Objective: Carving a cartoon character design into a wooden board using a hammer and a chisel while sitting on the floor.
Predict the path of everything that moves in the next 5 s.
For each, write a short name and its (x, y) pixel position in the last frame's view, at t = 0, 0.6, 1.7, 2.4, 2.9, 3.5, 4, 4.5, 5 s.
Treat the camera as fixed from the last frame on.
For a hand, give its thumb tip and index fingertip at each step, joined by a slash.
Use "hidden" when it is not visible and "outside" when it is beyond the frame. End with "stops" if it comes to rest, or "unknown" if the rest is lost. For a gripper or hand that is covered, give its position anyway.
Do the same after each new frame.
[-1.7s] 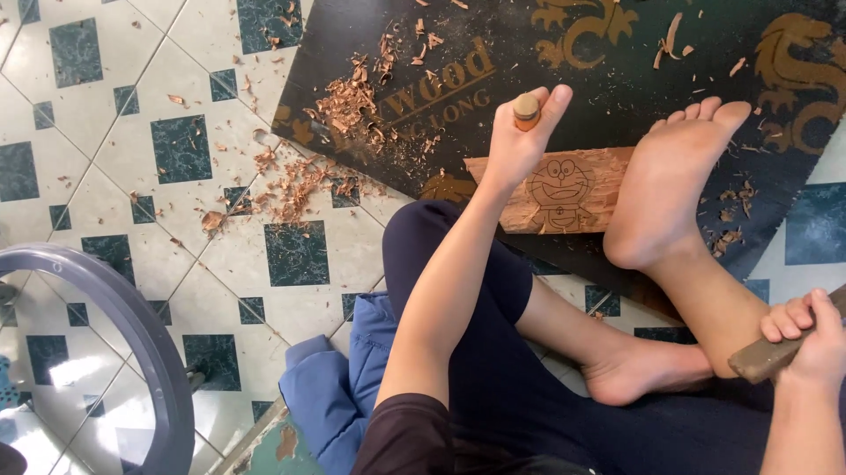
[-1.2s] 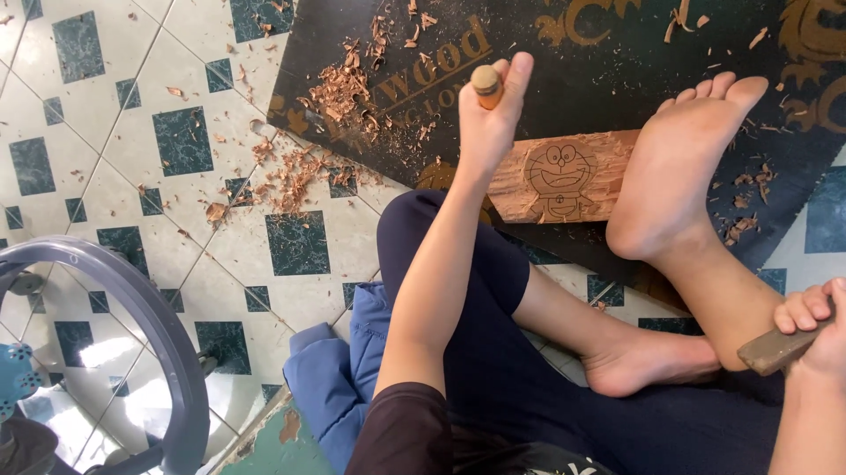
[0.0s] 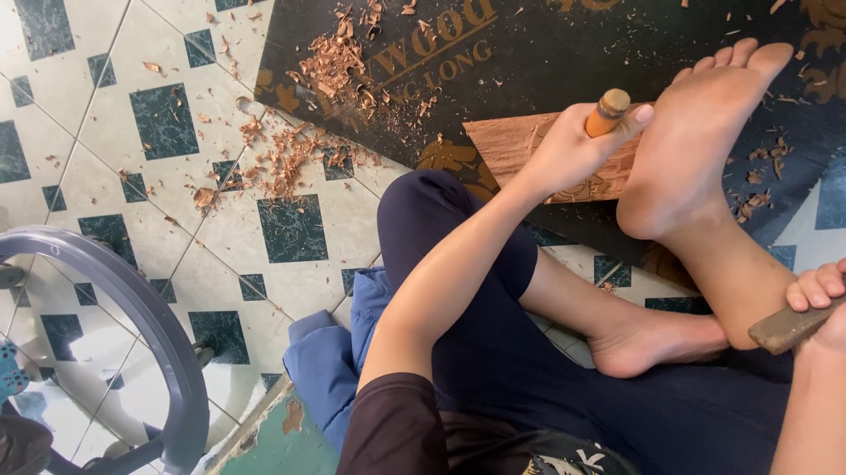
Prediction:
wooden-handled chisel: (599, 123) (584, 111) (605, 160) (639, 193) (600, 191) (539, 180) (538, 180) (535, 170) (526, 134)
claw hammer: (802, 319) (822, 318) (798, 332) (756, 362) (703, 304) (522, 281) (532, 265) (541, 271) (528, 280)
left hand: (642, 116)/(628, 145) (628, 94)/(611, 129) (643, 138)/(623, 170) (667, 165)/(651, 192) (635, 168)/(620, 197) (578, 155)/(571, 187) (568, 153)/(552, 187) (563, 149)/(548, 181) (558, 119)/(541, 144)
right hand: (729, 92)/(697, 58) (777, 79)/(713, 38) (637, 146)/(706, 83) (678, 366)/(672, 365) (647, 348)/(641, 344) (552, 357)/(570, 340) (555, 334)/(572, 328) (554, 342)/(557, 310) (546, 347)/(555, 343)

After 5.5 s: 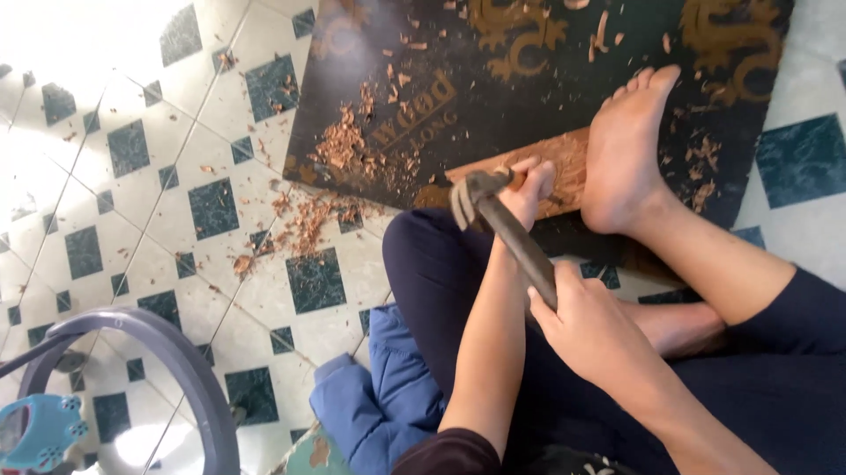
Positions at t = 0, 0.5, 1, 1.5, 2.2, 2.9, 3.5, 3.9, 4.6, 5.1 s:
wooden-handled chisel: (520, 179) (515, 180) (514, 190) (530, 200) (521, 196) (515, 201) (525, 195) (503, 190) (552, 187) (547, 191)
claw hammer: (520, 244) (509, 282) (523, 270) (523, 284) (545, 268) (532, 296) (563, 288) (527, 298) (537, 278) (565, 273)
left hand: (546, 167)/(532, 189) (541, 161)/(535, 186) (532, 167)/(531, 194) (551, 174)/(544, 206) (542, 176)/(550, 199) (538, 179)/(536, 205) (544, 173)/(542, 203) (524, 164)/(519, 192) (572, 165)/(562, 194) (564, 165)/(562, 195)
right hand: (536, 307)/(549, 300) (531, 334)/(538, 327) (539, 329)/(541, 312) (551, 345)/(560, 344) (564, 328)/(571, 315) (554, 345)/(550, 323) (571, 341)/(573, 347) (541, 354)/(550, 358) (559, 344)/(571, 340) (575, 327)/(580, 313)

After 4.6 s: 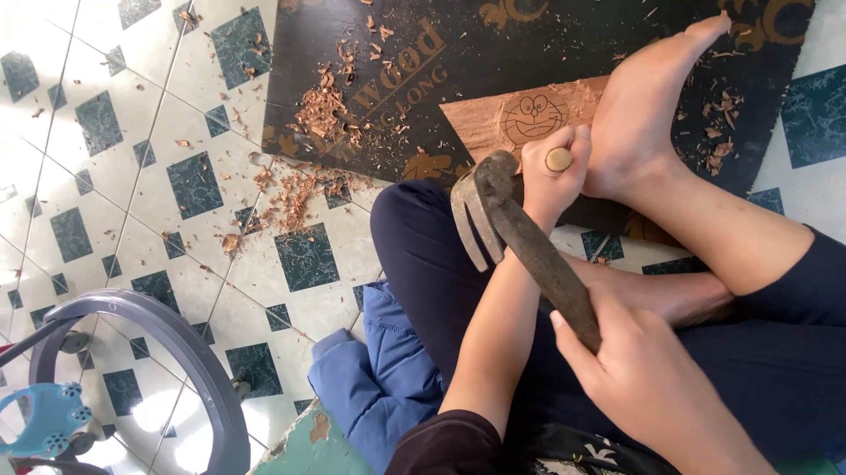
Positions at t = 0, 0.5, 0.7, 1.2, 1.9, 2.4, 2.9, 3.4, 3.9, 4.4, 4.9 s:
wooden-handled chisel: (558, 158) (552, 164) (534, 164) (517, 157) (536, 111) (544, 98) (537, 98) (540, 101) (529, 102) (526, 110) (544, 113)
claw hammer: (542, 261) (572, 254) (559, 263) (520, 250) (609, 182) (625, 110) (628, 98) (616, 127) (604, 131) (648, 97) (667, 86)
left hand: (581, 133)/(569, 166) (571, 133)/(569, 167) (560, 138)/(560, 167) (548, 132)/(537, 161) (565, 110)/(561, 109) (579, 94)/(565, 104) (574, 97)/(551, 119) (574, 99)/(558, 119) (560, 97)/(542, 114) (556, 100)/(535, 122) (581, 114)/(563, 134)
right hand: (565, 332)/(578, 326) (582, 313)/(588, 297) (571, 315)/(576, 282) (541, 305)/(537, 275) (595, 231)/(599, 252) (613, 160)/(646, 197) (613, 146)/(652, 181) (604, 162)/(644, 198) (584, 166)/(608, 201) (626, 129)/(658, 168) (644, 124)/(639, 141)

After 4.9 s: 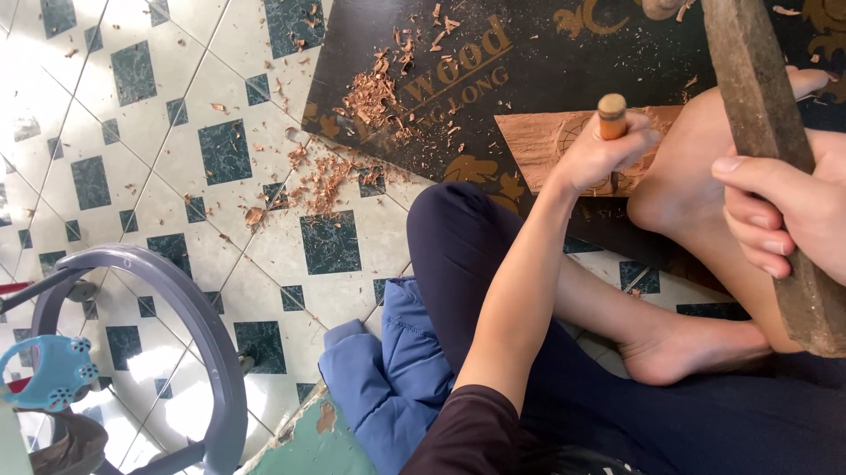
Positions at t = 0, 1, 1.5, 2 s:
claw hammer: (767, 125) (735, 148) (739, 137) (710, 140)
right hand: (732, 160)/(721, 177) (706, 193)/(731, 225) (705, 171)/(738, 212) (693, 168)/(745, 212)

